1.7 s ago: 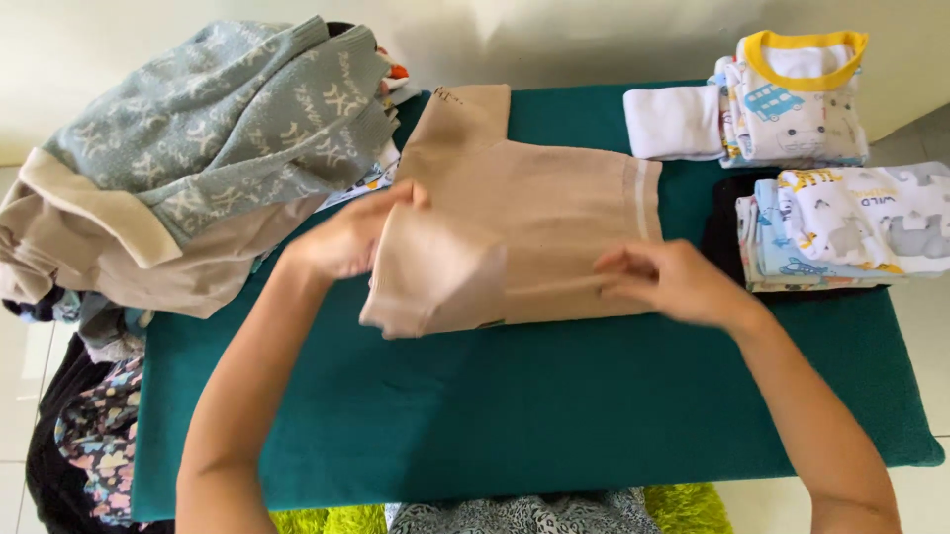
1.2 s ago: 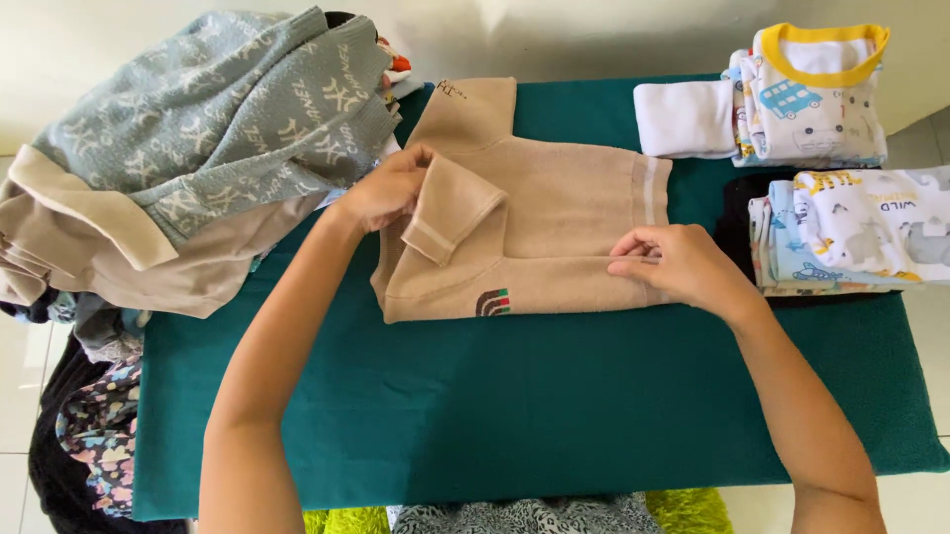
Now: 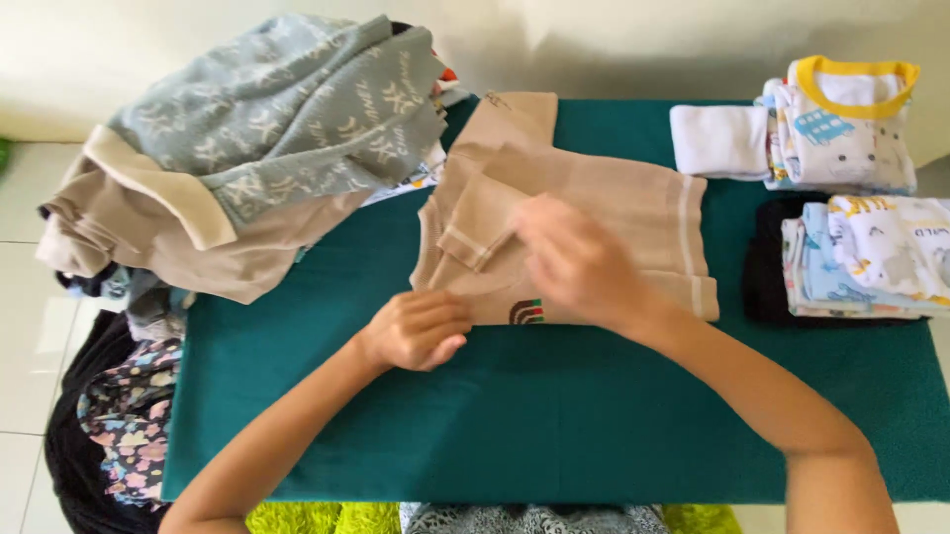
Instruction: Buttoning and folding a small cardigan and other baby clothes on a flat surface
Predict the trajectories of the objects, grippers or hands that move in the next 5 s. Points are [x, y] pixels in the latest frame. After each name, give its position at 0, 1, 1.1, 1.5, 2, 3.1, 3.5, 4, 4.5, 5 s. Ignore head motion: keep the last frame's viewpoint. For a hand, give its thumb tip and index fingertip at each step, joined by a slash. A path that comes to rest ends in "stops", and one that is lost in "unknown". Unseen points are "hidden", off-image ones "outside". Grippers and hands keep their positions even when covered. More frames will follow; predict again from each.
beige baby cardigan: [561, 223] [557, 235] [553, 233] [556, 223] [540, 238] [542, 261] [549, 263] stops
left hand: [465, 335]/[461, 328] [448, 303]/[465, 291] [436, 313]/[461, 292] [554, 270]/[579, 220] [455, 211]/[464, 166] [423, 226]/[442, 221] [426, 213]/[439, 197] [419, 204]/[435, 189] [417, 210]/[442, 195] [415, 200]/[434, 189]
right hand: [536, 251]/[519, 220] [683, 266]/[656, 267] [681, 263]/[653, 266] [567, 257]/[560, 221] [596, 219]/[607, 165] [654, 270]/[625, 238] [527, 206]/[531, 198] [551, 368]/[509, 378] [630, 259]/[601, 216] [642, 264]/[616, 200]

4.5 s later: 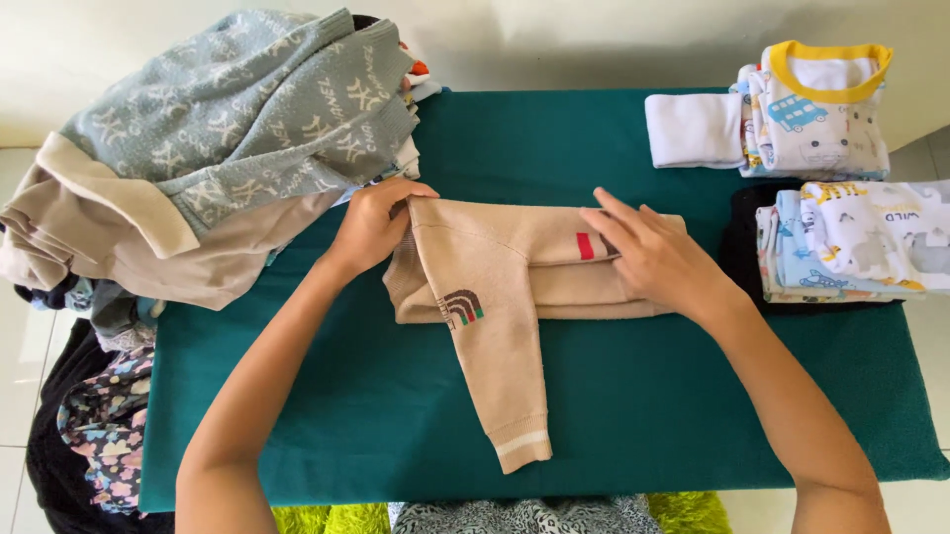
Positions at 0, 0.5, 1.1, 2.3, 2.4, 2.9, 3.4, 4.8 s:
beige baby cardigan: [531, 263] [538, 261] [533, 268] [545, 258] [542, 257] [541, 258] [539, 259] [476, 254]
left hand: [404, 208]/[429, 193] [401, 199]/[420, 187] [471, 250]/[443, 191] [443, 212]/[435, 213] [443, 214]/[428, 214] [431, 194]/[426, 184] [420, 205]/[438, 189] [529, 356]/[530, 259]
right hand: [621, 253]/[590, 210] [633, 257]/[604, 193] [609, 250]/[640, 198] [666, 220]/[693, 219] [654, 233]/[689, 221] [651, 231]/[669, 213] [516, 295]/[506, 225] [525, 185]/[509, 185]

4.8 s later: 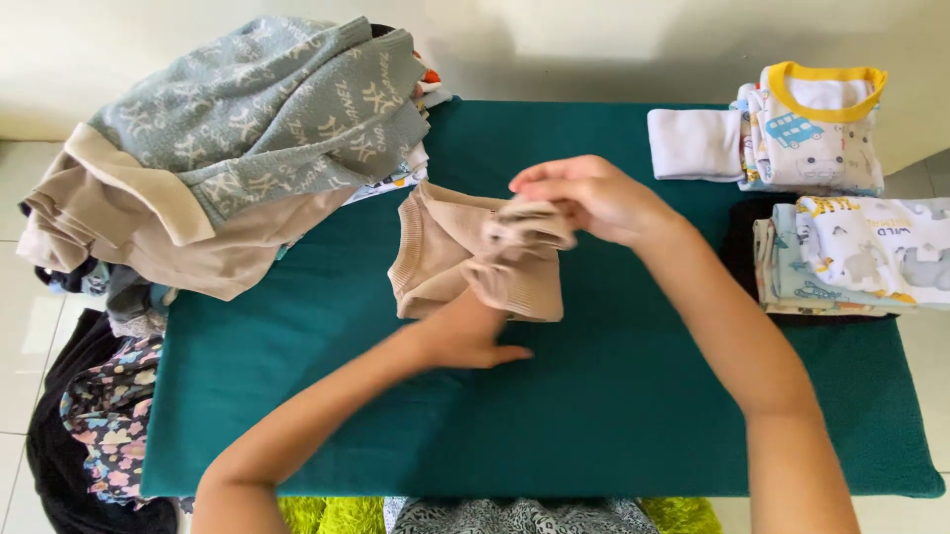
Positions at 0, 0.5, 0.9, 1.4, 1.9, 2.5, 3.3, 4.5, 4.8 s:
beige baby cardigan: [482, 255] [464, 256] [464, 253] [481, 253] [486, 250] [533, 286] [546, 285] [571, 263] [567, 268]
left hand: [530, 356]/[534, 263] [443, 214]/[428, 214] [435, 214]/[413, 199] [503, 248]/[465, 190] [496, 244]/[476, 180] [497, 256]/[485, 234] [504, 261]/[486, 239] [491, 219]/[492, 203] [514, 248]/[496, 224]
right hand: [533, 190]/[517, 190] [473, 216]/[471, 201] [461, 324]/[456, 218] [561, 224]/[576, 196] [499, 260]/[511, 203] [523, 340]/[504, 318] [498, 354]/[514, 247] [592, 265]/[566, 244] [594, 244]/[577, 243]

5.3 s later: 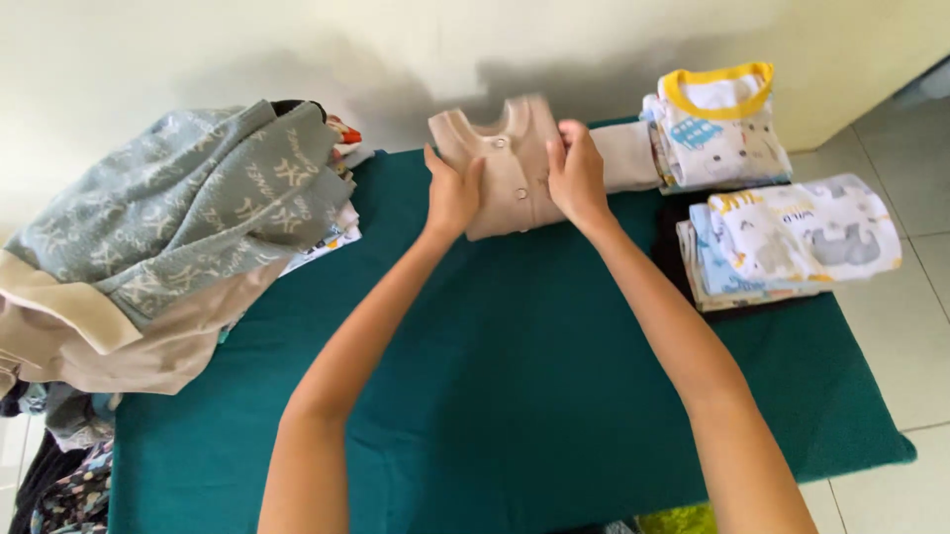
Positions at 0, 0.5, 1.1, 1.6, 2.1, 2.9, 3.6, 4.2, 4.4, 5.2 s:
grey patterned cardigan with cream collar: [178, 211] [178, 211] [178, 211] [212, 204] [243, 257] [495, 346] [469, 311] [470, 310] [476, 311] [490, 304]
left hand: [475, 158]/[425, 137] [508, 176]/[490, 143] [432, 276]/[427, 249] [276, 300]/[235, 287] [224, 286]/[113, 294] [382, 312]/[405, 308] [395, 250]/[360, 233] [397, 238]/[394, 220] [378, 267]/[342, 246] [418, 315]/[367, 288]
right hand: [552, 133]/[563, 121] [515, 170]/[514, 141] [393, 234]/[379, 207] [308, 238]/[299, 239] [477, 321]/[475, 317] [617, 363]/[580, 335] [606, 185]/[632, 170] [556, 277]/[564, 259] [581, 233]/[608, 192] [556, 291]/[571, 271]

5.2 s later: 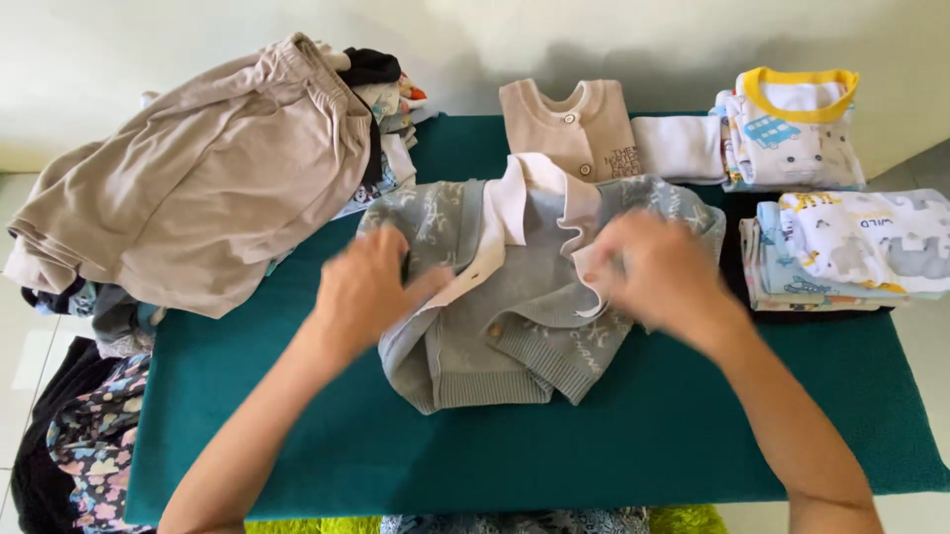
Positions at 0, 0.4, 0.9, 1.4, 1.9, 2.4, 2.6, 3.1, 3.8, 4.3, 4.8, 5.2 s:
beige baby cardigan: [570, 133] [570, 133] [570, 133] [562, 138] [722, 73] [785, 123] [777, 113] [788, 128] [828, 114] stops
grey patterned cardigan with cream collar: [520, 282] [523, 276] [532, 318] [532, 318] [532, 318] [532, 318] [532, 318] [532, 318] [532, 318] [540, 330] [536, 288] [532, 289]
left hand: [446, 284]/[398, 252] [429, 335]/[457, 286] [531, 153]/[474, 115] [548, 111]/[524, 148] [690, 32]/[622, 43] [765, 77]/[695, 85] [748, 73]/[692, 78] [764, 91]/[708, 56] [721, 113]/[715, 50] [458, 238]/[446, 223] [539, 249]/[502, 220] [498, 236]/[493, 238]
right hand: [588, 277]/[605, 259] [564, 351]/[549, 324] [633, 130]/[643, 134] [589, 110]/[601, 142] [754, 31]/[743, 41] [845, 83]/[816, 105] [832, 86]/[811, 108] [826, 91]/[853, 82] [754, 97]/[771, 47] [604, 240]/[603, 210] [577, 204]/[580, 186] [587, 263]/[583, 256]

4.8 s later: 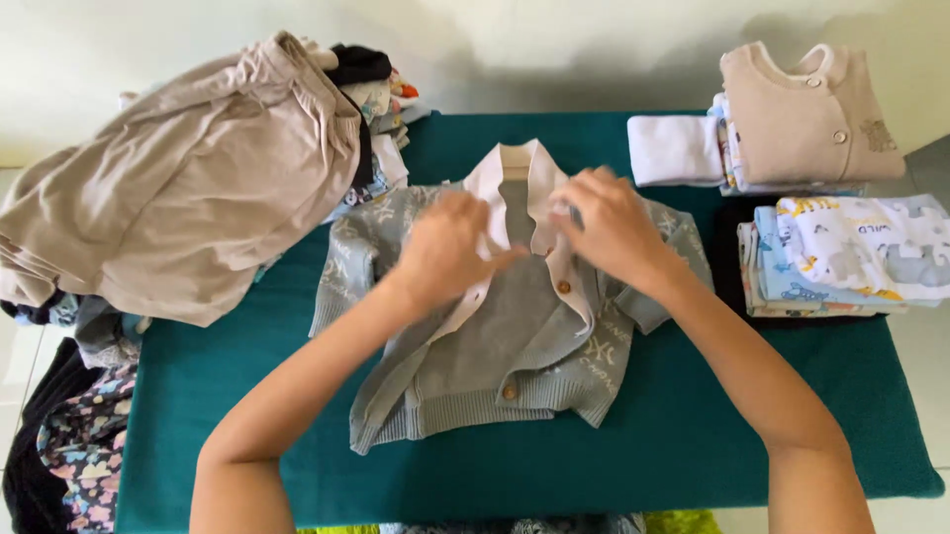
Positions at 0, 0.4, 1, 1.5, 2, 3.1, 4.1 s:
grey patterned cardigan with cream collar: [508, 297] [507, 295] [513, 298] [511, 283] [512, 280] stops
left hand: [518, 251]/[481, 222] [478, 238]/[474, 239] [524, 251]/[501, 202] [428, 168]/[408, 162] [493, 141]/[463, 149] [493, 144]/[465, 134] [501, 185]/[495, 186]
right hand: [556, 206]/[559, 188] [567, 264]/[564, 257] [543, 256]/[555, 226] [612, 175]/[615, 153] [550, 142]/[574, 163] [535, 144]/[552, 122] [507, 202]/[513, 189]

